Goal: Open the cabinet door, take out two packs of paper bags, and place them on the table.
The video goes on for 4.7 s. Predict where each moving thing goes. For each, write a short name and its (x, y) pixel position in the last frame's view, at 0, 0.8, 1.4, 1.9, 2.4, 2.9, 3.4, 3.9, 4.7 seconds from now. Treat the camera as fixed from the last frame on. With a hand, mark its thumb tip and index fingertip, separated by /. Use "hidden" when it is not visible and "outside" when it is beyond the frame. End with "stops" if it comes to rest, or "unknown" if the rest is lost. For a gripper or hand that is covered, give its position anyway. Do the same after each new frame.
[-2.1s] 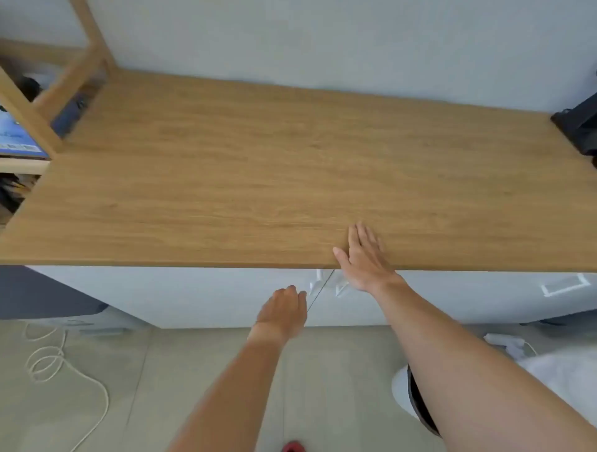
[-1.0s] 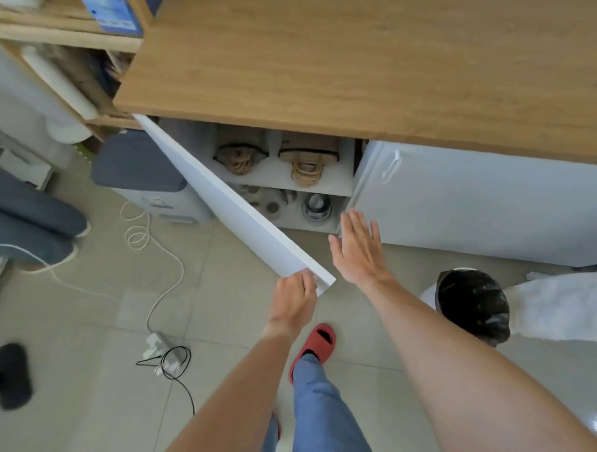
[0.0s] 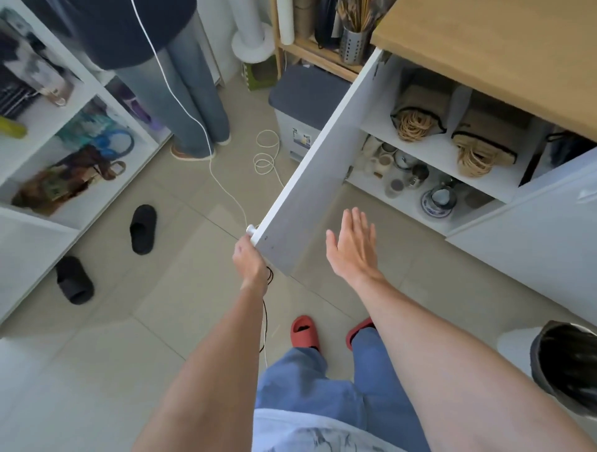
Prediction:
white cabinet door: (312, 177) (284, 160) stops
plastic pack of small paper bags: (423, 101) (423, 101) (423, 101) (410, 134) (416, 153) (499, 47) outside outside outside
left hand: (255, 238)/(258, 250) (371, 144)/(367, 151) (407, 99)/(394, 110) (391, 133)/(384, 132) (385, 153)/(379, 142) (458, 49)/(450, 34) outside outside (457, 141)/(453, 135)
right hand: (333, 231)/(351, 210) (417, 149)/(433, 139) (419, 105)/(447, 107) (403, 139)/(435, 136) (405, 168)/(450, 166) (491, 65)/(553, 49) outside (557, 5)/(591, 7) (477, 147)/(494, 146)

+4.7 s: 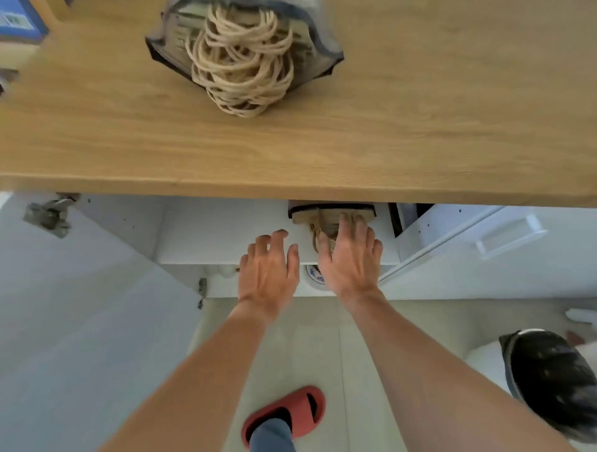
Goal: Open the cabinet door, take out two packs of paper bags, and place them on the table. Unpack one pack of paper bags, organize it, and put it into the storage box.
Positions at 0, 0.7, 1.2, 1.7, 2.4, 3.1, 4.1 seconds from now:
plastic pack of large paper bags: (331, 211) (328, 206) (324, 337) outside (476, 0) outside (448, 5)
left hand: (292, 246)/(283, 233) (312, 212)/(293, 205) (274, 358)/(256, 332) outside/(208, 435) (424, 23)/(367, 4) (397, 35)/(393, 40) (291, 23)/(262, 29)
right hand: (324, 237)/(344, 222) (328, 217)/(364, 202) (331, 380)/(390, 332) outside (492, 42)/(548, 24) (472, 22)/(512, 21) (313, 88)/(336, 14)

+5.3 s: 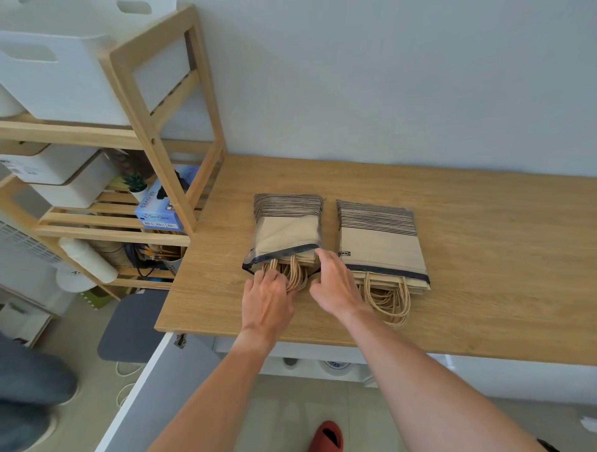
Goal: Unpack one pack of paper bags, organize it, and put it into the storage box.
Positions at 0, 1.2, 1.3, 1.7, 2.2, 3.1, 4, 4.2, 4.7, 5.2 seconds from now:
plastic pack of small paper bags: (286, 233) (284, 233) (282, 234) (286, 237) (286, 232) (280, 235) (265, 225) stops
stack of small brown paper bags: hidden hidden hidden (281, 271) (274, 268) (265, 271) (243, 284) (247, 292) (299, 304) (299, 289)
left hand: (292, 290)/(282, 288) (314, 312)/(303, 308) (306, 313)/(295, 311) (281, 320)/(273, 317) (263, 306)/(252, 311) (259, 315)/(256, 317) (250, 363)/(245, 364) (228, 391)/(239, 356) (240, 317)/(246, 297) (267, 292)/(264, 296)
right hand: (318, 282)/(318, 245) (291, 250)/(279, 243) (300, 249)/(286, 243) (320, 268)/(296, 241) (299, 291)/(285, 246) (280, 285)/(294, 271) (247, 279)/(270, 282) (247, 295)/(260, 284) (299, 317)/(310, 299) (300, 295)/(311, 281)

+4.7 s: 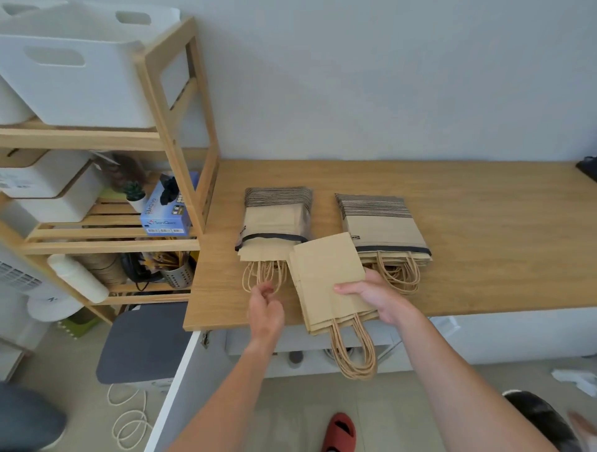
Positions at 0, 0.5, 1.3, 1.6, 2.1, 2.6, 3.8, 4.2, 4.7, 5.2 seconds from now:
stack of small brown paper bags: (328, 281) (326, 268) (321, 267) (330, 262) (333, 261) (330, 262) (332, 262) (332, 263) (331, 251) (323, 256)
left hand: (272, 302)/(275, 284) (296, 275)/(293, 280) (322, 256)/(321, 250) (320, 256)/(328, 271) (334, 255)/(326, 242) (338, 258)/(331, 249) (333, 257)/(328, 240) (312, 284)/(327, 279) (322, 263)/(308, 237) (319, 255)/(298, 231)
right hand: (332, 292)/(336, 277) (327, 274)/(336, 260) (315, 241)/(332, 240) (332, 237)/(334, 233) (336, 234)/(334, 238) (336, 230)/(334, 235) (344, 229)/(332, 246) (330, 263)/(336, 253) (352, 251)/(340, 254) (358, 212)/(345, 224)

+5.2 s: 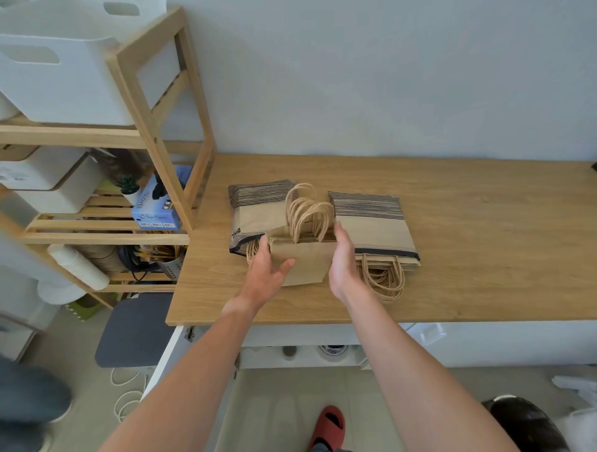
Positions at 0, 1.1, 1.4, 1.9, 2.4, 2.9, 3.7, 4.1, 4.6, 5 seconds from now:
stack of small brown paper bags: (302, 259) (298, 261) (328, 144) outside outside outside outside outside outside outside
left hand: (297, 259)/(278, 233) (287, 259)/(289, 247) (315, 145)/(317, 129) outside outside outside outside outside outside outside
right hand: (338, 217)/(329, 226) (308, 256)/(306, 236) (332, 142)/(322, 128) outside outside outside (2, 88)/(19, 78) (5, 88)/(18, 88) outside/(5, 60) outside

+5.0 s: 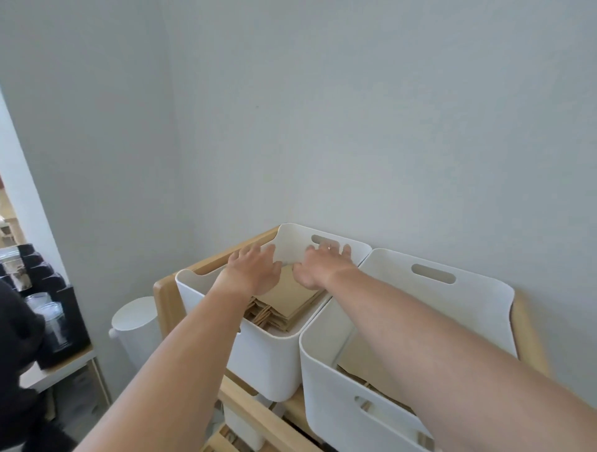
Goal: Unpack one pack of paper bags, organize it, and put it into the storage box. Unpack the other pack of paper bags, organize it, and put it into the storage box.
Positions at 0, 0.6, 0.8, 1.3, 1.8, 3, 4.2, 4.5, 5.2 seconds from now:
left hand: (275, 260)/(269, 255) (463, 312)/(429, 284) outside/(591, 371) unknown
right hand: (301, 262)/(313, 248) (502, 331)/(512, 297) outside unknown

